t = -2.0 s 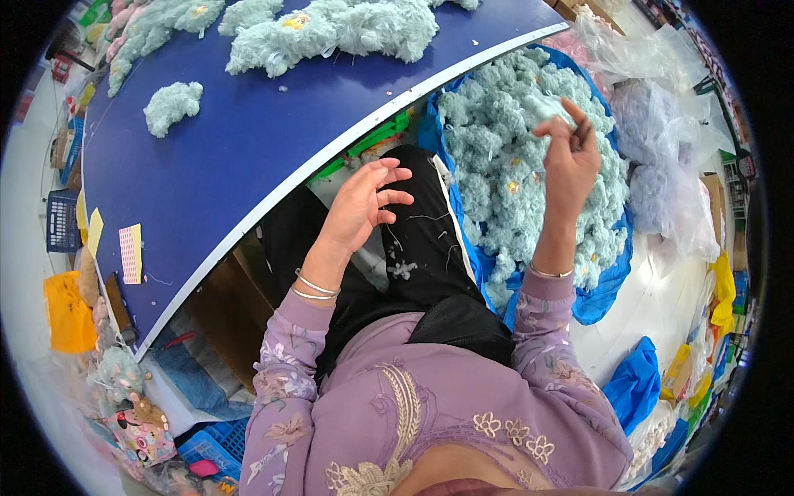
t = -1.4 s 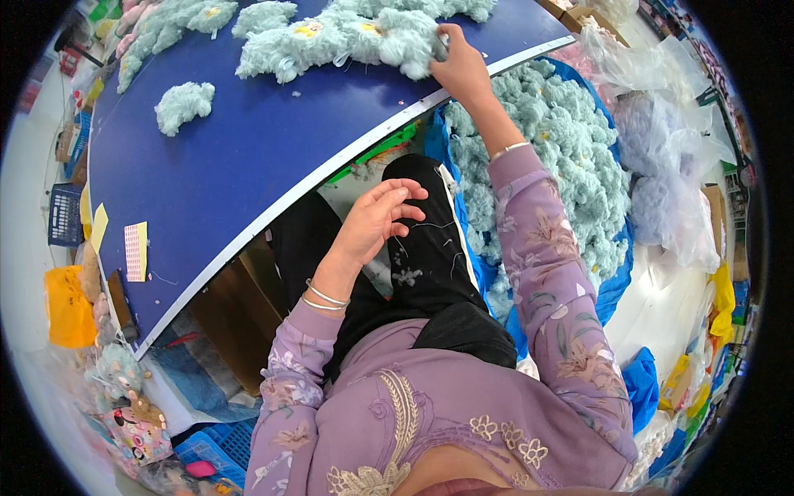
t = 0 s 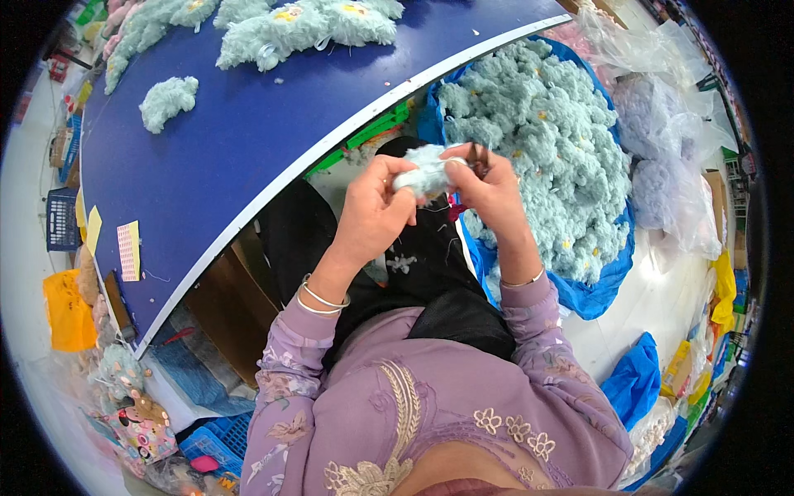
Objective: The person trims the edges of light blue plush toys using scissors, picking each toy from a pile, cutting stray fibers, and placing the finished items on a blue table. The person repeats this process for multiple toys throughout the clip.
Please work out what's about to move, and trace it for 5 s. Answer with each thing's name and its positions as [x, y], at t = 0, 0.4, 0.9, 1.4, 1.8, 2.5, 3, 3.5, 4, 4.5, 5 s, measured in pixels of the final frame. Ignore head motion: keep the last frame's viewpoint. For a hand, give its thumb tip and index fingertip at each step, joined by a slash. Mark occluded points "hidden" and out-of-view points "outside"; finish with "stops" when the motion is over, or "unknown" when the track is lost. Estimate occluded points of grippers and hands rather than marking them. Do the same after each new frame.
thread snips with pink cord: [478, 161] [573, 141] [515, 118] [457, 104] [421, 124] [406, 148] [420, 162] [425, 161] [546, 10] outside outside
light blue plush toy: [361, 22] [349, 22] [388, 57] [357, 151] [306, 159] [329, 181] [369, 177] [370, 176] [493, 11] outside outside
left hand: [411, 185]/[415, 173] [369, 45]/[360, 8] [394, 75]/[371, 53] [344, 163]/[321, 126] [362, 174]/[334, 151] [335, 193]/[334, 179] [371, 179]/[365, 173] [350, 165]/[360, 175] [315, 147]/[317, 136] [301, 153]/[307, 152] [305, 168]/[311, 166]
right hand: [455, 161]/[447, 157] [544, 131]/[543, 113] [496, 112]/[482, 106] [433, 110]/[423, 110] [389, 134]/[391, 128] [381, 153]/[367, 156] [391, 176]/[386, 161] [396, 173]/[391, 161] [514, 7]/[518, 19] outside outside

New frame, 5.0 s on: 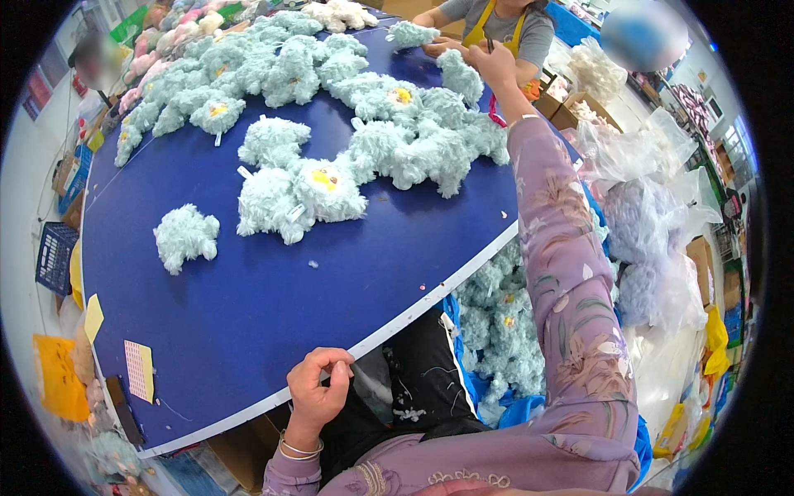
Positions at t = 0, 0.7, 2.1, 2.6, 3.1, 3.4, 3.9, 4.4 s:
thread snips with pink cord: [490, 47] [521, 240] [443, 365] [448, 363] [513, 337] [568, 306] [489, 314] [451, 306]
light blue plush toy: [459, 77] hidden hidden [421, 68] stops
light blue plush toy: [186, 237] [186, 237] [397, 382] [404, 377] [461, 382] hidden hidden hidden
left hand: [337, 359]/[344, 358] [197, 267]/[182, 236] [380, 381]/[377, 371] [391, 375]/[384, 373] [380, 376]/[384, 363] [322, 316]/[326, 309] [288, 214]/[264, 188] [285, 215]/[257, 189]
right hand: [471, 47]/[479, 50] [497, 238]/[492, 241] [409, 374]/[407, 363] [418, 373]/[416, 363] [492, 342]/[493, 331] [548, 312]/[552, 301] [483, 317]/[477, 319] [451, 324]/[445, 324]

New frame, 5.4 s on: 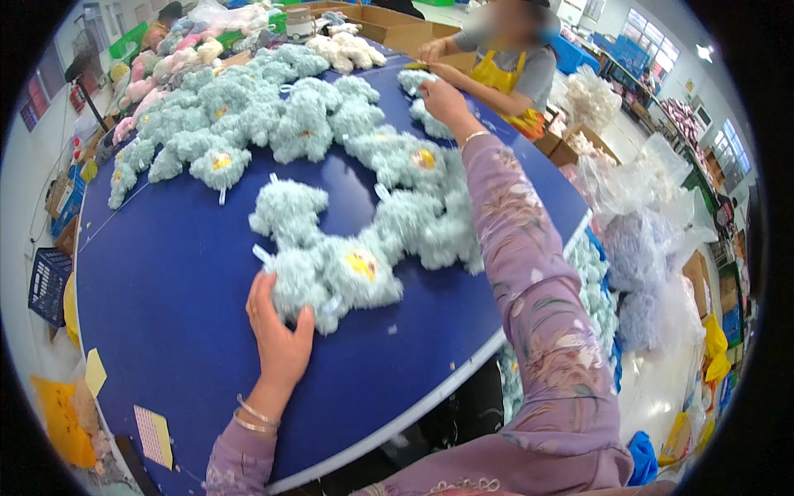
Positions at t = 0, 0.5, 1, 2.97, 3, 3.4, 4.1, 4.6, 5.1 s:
thread snips with pink cord: hidden hidden hidden [460, 284] [464, 293] [443, 307] [449, 305] [415, 331] [418, 346]
light blue plush toy: [431, 118] [448, 117] [465, 109] [457, 118] stops
light blue plush toy: [301, 285] [301, 285] [301, 285] [301, 285] [301, 285] [314, 280] [300, 330] [361, 337] [364, 356]
left hand: [305, 311]/[271, 276] [302, 321]/[271, 282] [301, 320]/[276, 282] [308, 299]/[283, 265] [308, 298]/[281, 264] [324, 289]/[309, 254] [305, 343]/[277, 313] [374, 359]/[369, 325] [370, 355]/[367, 327]
right hand: [426, 96]/[424, 97] [435, 109]/[432, 107] [439, 124]/[444, 118] [440, 277]/[426, 275] [446, 293]/[433, 290] [431, 312]/[431, 312] [435, 307]/[434, 307] [394, 345]/[392, 329] [387, 380]/[383, 329]

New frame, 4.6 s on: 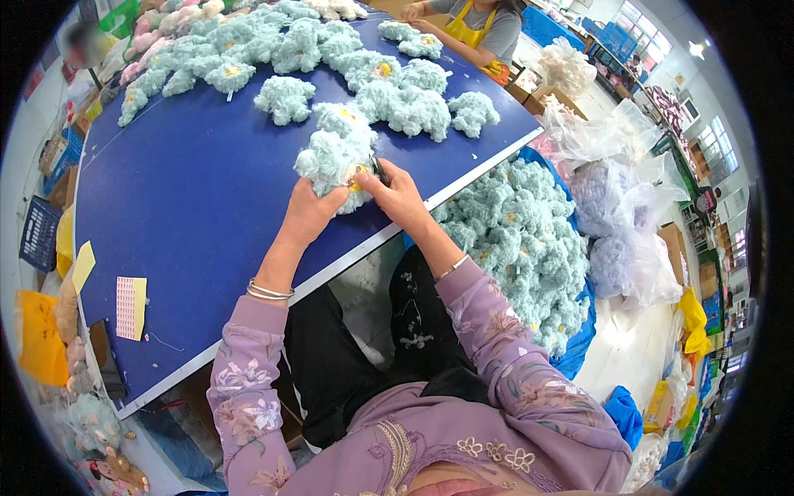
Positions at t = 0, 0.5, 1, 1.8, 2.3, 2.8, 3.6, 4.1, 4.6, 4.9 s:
thread snips with pink cord: [380, 171] [381, 178] [386, 182] [405, 168] [407, 166] [408, 165] [406, 166] [408, 167] [408, 169] [376, 179]
light blue plush toy: [335, 166] [336, 180] [333, 177] [349, 187] [352, 190] [352, 190] [351, 190] [353, 189] [353, 186] [336, 191]
left hand: [345, 189]/[342, 167] [341, 177]/[340, 169] [330, 173]/[329, 167] [337, 186]/[330, 190] [341, 191]/[330, 194] [342, 193]/[330, 190] [342, 196]/[328, 190] [343, 198]/[331, 189] [333, 188]/[327, 191] [314, 180]/[304, 187]
right hand: [361, 177]/[361, 175] [354, 200]/[353, 172] [354, 188]/[354, 181] [384, 166]/[376, 169] [390, 164]/[379, 168] [389, 164]/[379, 168] [389, 166]/[379, 170] [390, 165]/[380, 168] [390, 165]/[382, 166] [371, 184]/[371, 173]

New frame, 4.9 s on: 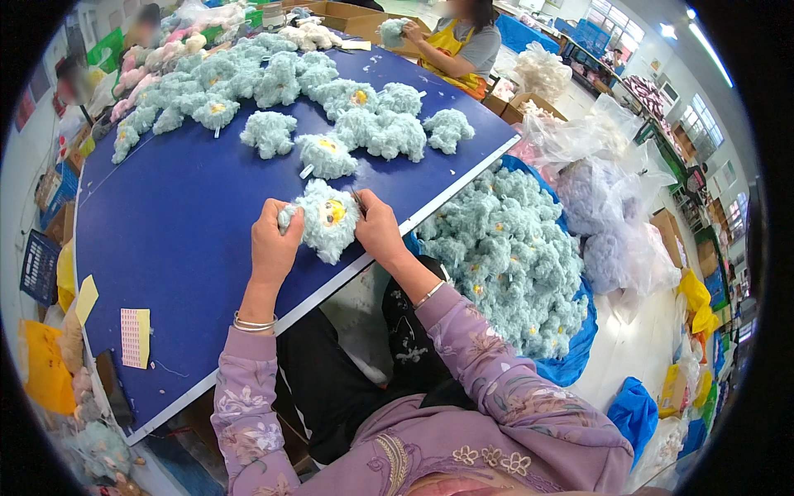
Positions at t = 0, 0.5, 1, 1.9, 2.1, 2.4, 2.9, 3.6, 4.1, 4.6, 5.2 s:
thread snips with pink cord: [360, 203] [398, 210] [414, 210] [424, 217] [430, 213] [426, 228] [426, 226] [445, 212] [392, 170] [380, 196] [382, 193]
light blue plush toy: [323, 218] [351, 207] [366, 211] [378, 202] [380, 202] [389, 202] [386, 194] hidden hidden hidden hidden
light blue plush toy: [326, 154] [326, 154] [326, 154] [326, 154] [326, 154] [326, 154] [326, 154] [329, 159] [333, 198] [343, 209] [345, 212]
left hand: [300, 209]/[292, 216] [341, 230]/[333, 224] [353, 242]/[344, 232] [378, 218]/[379, 217] [372, 211]/[374, 216] [371, 210]/[363, 205] [362, 213]/[365, 209] [343, 181]/[331, 154] [335, 223]/[314, 194] [336, 217]/[332, 196] [332, 216]/[326, 210]
right hand: [356, 209]/[355, 199] [375, 213]/[375, 211] [391, 211]/[394, 211] [402, 217]/[396, 209] [406, 216]/[399, 211] [403, 232]/[407, 224] [402, 234]/[406, 225] [429, 215]/[419, 208] [381, 175]/[370, 167] [360, 203]/[358, 196] [361, 204]/[355, 197]

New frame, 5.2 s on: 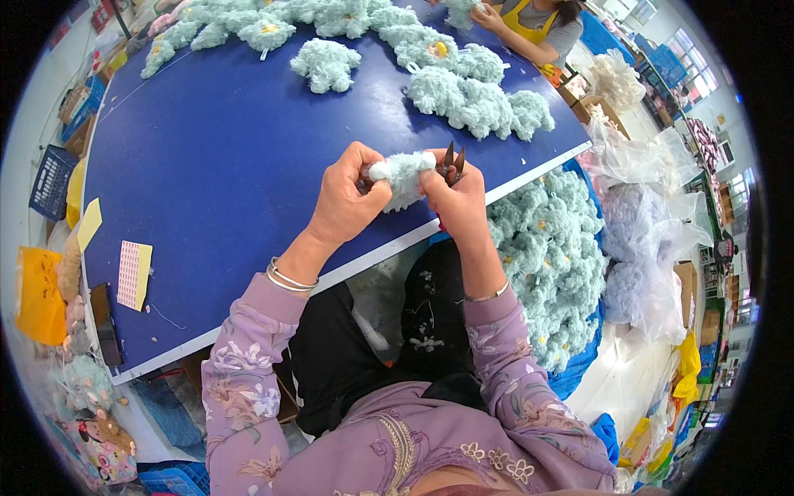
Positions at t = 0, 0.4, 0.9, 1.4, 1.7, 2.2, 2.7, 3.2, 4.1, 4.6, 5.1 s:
thread snips with pink cord: [450, 166] [443, 184] [530, 142] [522, 135] [517, 131] [463, 181] [470, 168] [461, 177] [458, 191] [489, 190] [521, 191]
light blue plush toy: [402, 177] [412, 163] hidden hidden hidden hidden hidden hidden hidden hidden hidden
light blue plush toy: [481, 108] [481, 108] [481, 108] [488, 102] [465, 117] [410, 182] [410, 190] [395, 208] [399, 189] [428, 180] [468, 164]
left hand: [387, 179]/[380, 169] [381, 176]/[377, 167] [378, 158]/[377, 152] [380, 163]/[379, 161] [394, 174]/[389, 164] [403, 182]/[397, 160] [395, 169]/[387, 164] [380, 161]/[384, 141] [381, 156]/[382, 152] [394, 181]/[396, 171] [375, 168]/[387, 159]
right hand: [424, 173]/[418, 163] [420, 188]/[422, 174] [519, 136]/[525, 133] [476, 125]/[496, 122] [492, 129]/[502, 128] [430, 181]/[432, 173] [442, 169]/[434, 173] [433, 179]/[428, 185] [430, 195]/[432, 190] [461, 187]/[456, 180] [507, 185]/[505, 175]

